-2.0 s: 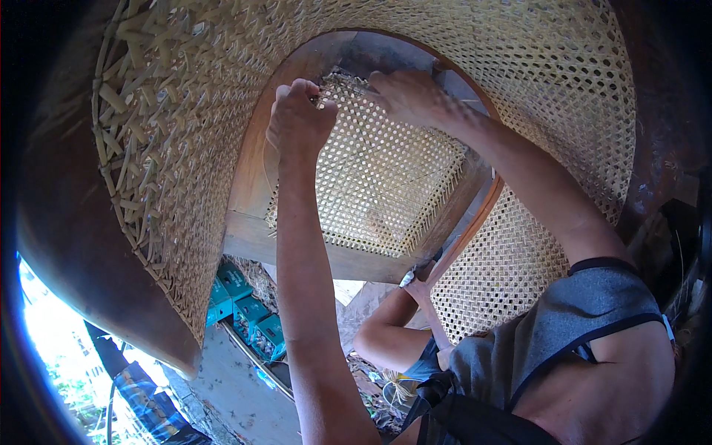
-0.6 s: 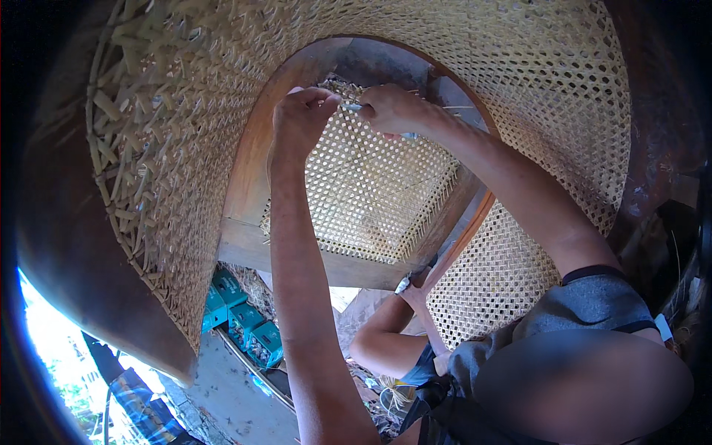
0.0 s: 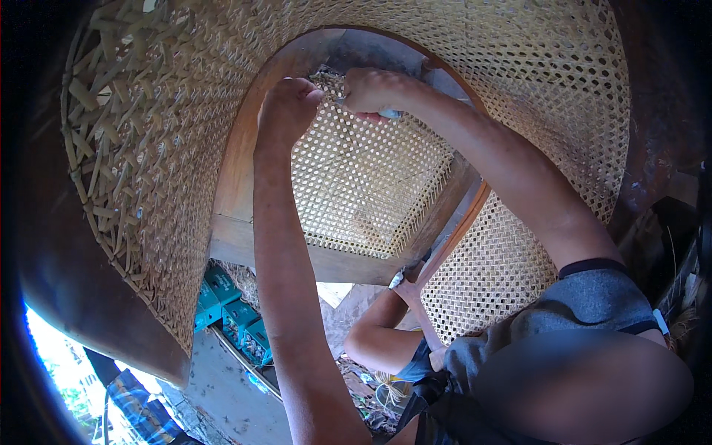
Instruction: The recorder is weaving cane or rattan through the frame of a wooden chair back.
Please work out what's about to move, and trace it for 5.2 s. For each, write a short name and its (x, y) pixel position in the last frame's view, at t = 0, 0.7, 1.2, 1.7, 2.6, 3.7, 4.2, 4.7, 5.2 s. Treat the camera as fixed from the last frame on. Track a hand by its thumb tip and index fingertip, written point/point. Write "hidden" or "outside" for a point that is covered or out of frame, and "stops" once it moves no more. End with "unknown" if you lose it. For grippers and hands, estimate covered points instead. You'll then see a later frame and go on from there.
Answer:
blue-handled metal weaving tool: (376, 110) (380, 113) (359, 89) (389, 79) (387, 113) (396, 102) (396, 117) (396, 123) (395, 130)
long thin cane strand: hidden (259, 158) (262, 151) (261, 141) (260, 147) (261, 140) (268, 137) stops
left hand: (319, 91)/(311, 95) (326, 103)/(326, 98) (327, 101)/(326, 100) (356, 86)/(354, 85) (337, 95)/(334, 94) (342, 84)/(338, 90) (341, 89)/(341, 93) (351, 96)/(351, 89) (352, 85)/(352, 95)
right hand: (358, 104)/(367, 114) (355, 108)/(361, 119) (350, 94)/(363, 90) (377, 85)/(391, 80) (361, 109)/(365, 114) (383, 92)/(390, 98) (367, 98)/(379, 106) (394, 82)/(412, 101) (367, 107)/(378, 124)

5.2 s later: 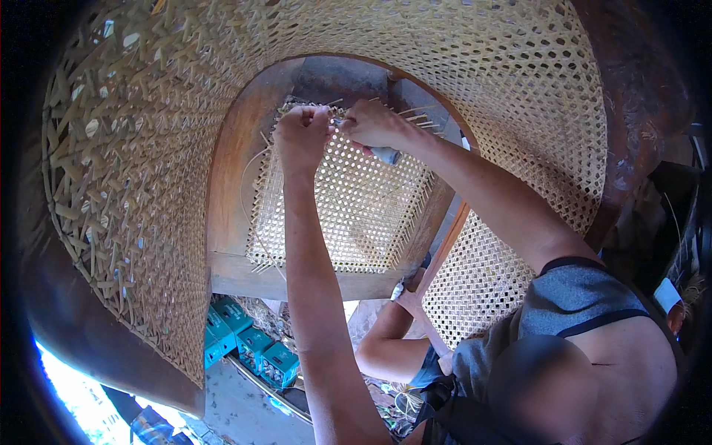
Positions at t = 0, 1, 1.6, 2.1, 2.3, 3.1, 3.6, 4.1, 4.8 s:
blue-handled metal weaving tool: (372, 146) (375, 142) (373, 142) (431, 166) (442, 252) (320, 184) (257, 150) (255, 149) (244, 160)
yellow-handled pliers: hidden hidden hidden hidden hidden (632, 301) (336, 179) (317, 178) hidden
long thin cane strand: (245, 174) (244, 175) (248, 167) (241, 182) (241, 182) (256, 173) (263, 168) (254, 165) (249, 167)
left hand: (322, 108)/(324, 117) (320, 112)/(321, 112) (330, 115)/(330, 114) (436, 181)/(439, 173) (468, 247)/(481, 248) (265, 151)/(257, 139) (266, 154)/(263, 153) (266, 152)/(265, 153) (253, 153)/(254, 155)
right hand: (340, 127)/(354, 143) (346, 113)/(354, 118) (336, 108)/(355, 128) (419, 126)/(414, 141) (490, 248)/(489, 237) (620, 313)/(606, 293) (307, 174)/(313, 174) (291, 171)/(294, 174) (566, 309)/(564, 296)

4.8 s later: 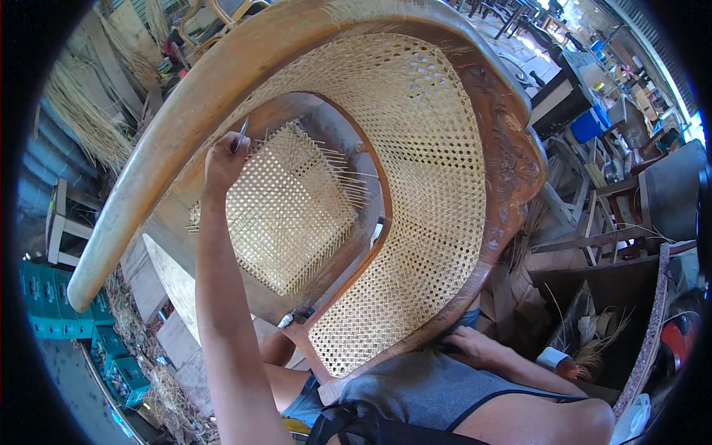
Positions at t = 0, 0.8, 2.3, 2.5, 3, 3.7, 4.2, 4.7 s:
blue-handled metal weaving tool: (239, 139) (248, 143) (296, 171) (340, 156) (304, 174) (307, 175) (298, 165) (349, 182)
long thin cane strand: (258, 140) (261, 147) (238, 263) (238, 261) (240, 257) (241, 258) (244, 256) (245, 141)
left hand: (249, 139)/(247, 142) (252, 139)/(248, 143) (291, 179)/(286, 175) (292, 192)/(296, 186) (267, 134)/(262, 135) (267, 136)/(261, 135) (268, 133)/(267, 131) (306, 141)/(306, 136)
right hand: (449, 354)/(447, 346) (293, 151)/(289, 144) (294, 166)/(290, 171) (346, 135)/(336, 139) (291, 155)/(291, 165) (285, 147)/(290, 161) (285, 151)/(283, 162) (334, 146)/(334, 158)

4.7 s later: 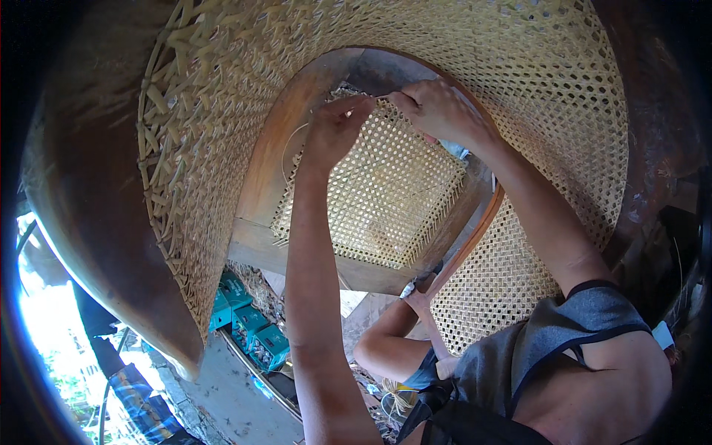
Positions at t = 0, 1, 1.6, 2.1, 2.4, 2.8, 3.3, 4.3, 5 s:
blue-handled metal weaving tool: (438, 138) (379, 140) (398, 143) (415, 137) (389, 135) (390, 132) (389, 131) (388, 127) (429, 135)
long thin cane strand: (285, 150) (339, 263) (340, 263) (340, 264) (337, 262) (339, 262) (339, 261) (340, 264) (300, 137)
left hand: (363, 108)/(362, 101) (324, 113)/(320, 115) (333, 121)/(332, 114) (354, 103)/(352, 103) (338, 110)/(332, 111) (340, 107)/(335, 107) (337, 111)/(331, 112) (339, 110)/(340, 113) (374, 99)/(372, 98)
right hand: (402, 100)/(410, 113) (353, 123)/(361, 135) (362, 113)/(381, 132) (380, 111)/(396, 126) (361, 117)/(376, 131) (366, 125)/(373, 138) (367, 123)/(373, 136) (368, 125)/(376, 134) (392, 95)/(407, 105)

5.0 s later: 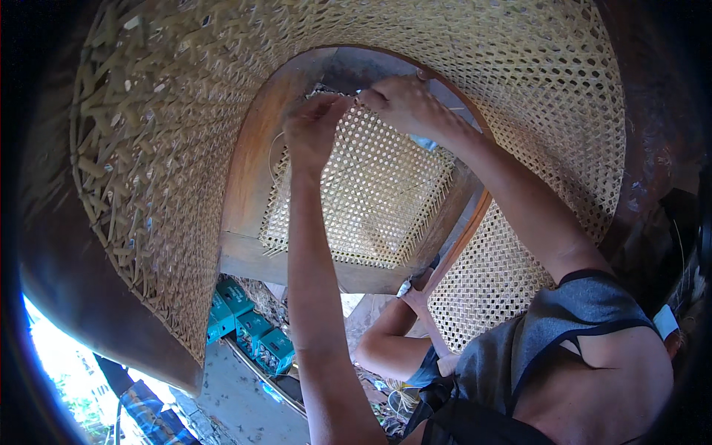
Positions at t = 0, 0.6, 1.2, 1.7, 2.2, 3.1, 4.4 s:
blue-handled metal weaving tool: (408, 131) (373, 140) (424, 128) (396, 134) (385, 130) (411, 132) (397, 134)
left hand: (345, 100)/(345, 98) (318, 112)/(315, 113) (326, 115)/(323, 109) (333, 108)/(334, 113) (334, 108)/(334, 109) (347, 98)/(350, 108) (340, 101)/(343, 105)
right hand: (365, 94)/(382, 102) (344, 117)/(354, 124) (374, 87)/(396, 111) (361, 111)/(374, 116) (354, 114)/(362, 115) (369, 100)/(388, 114) (365, 108)/(374, 113)

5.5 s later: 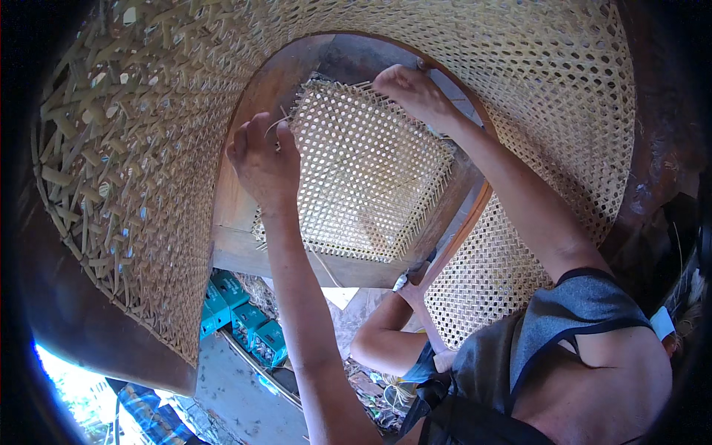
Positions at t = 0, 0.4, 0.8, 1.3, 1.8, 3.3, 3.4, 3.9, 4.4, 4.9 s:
blue-handled metal weaving tool: (427, 125) (363, 95) (367, 89) (373, 82) (517, 267) (269, 119) (268, 122) (279, 108) (260, 121) (268, 122)
yellow-handled pliers: hidden hidden hidden hidden hidden (320, 161) (322, 163) (328, 165) (469, 262) (575, 345)
long thin cane strand: (274, 125) (285, 119) (288, 117) (282, 121) (241, 178) (278, 143) (278, 146) (288, 115) (273, 126) (278, 131)
left hand: (279, 122)/(268, 114) (275, 120)/(271, 125) (280, 117)/(271, 136) (280, 129)/(269, 136) (523, 264)/(535, 258) (276, 125)/(271, 123) (273, 123)/(267, 122) (286, 115)/(280, 114) (270, 116)/(267, 116) (277, 123)/(271, 121)
right hand: (379, 83)/(380, 89) (348, 96)/(348, 91) (351, 94)/(357, 88) (351, 91)/(356, 86) (525, 258)/(513, 247) (298, 148)/(306, 153) (302, 152)/(310, 156) (305, 145)/(311, 152) (564, 331)/(563, 313) (504, 295)/(500, 288)

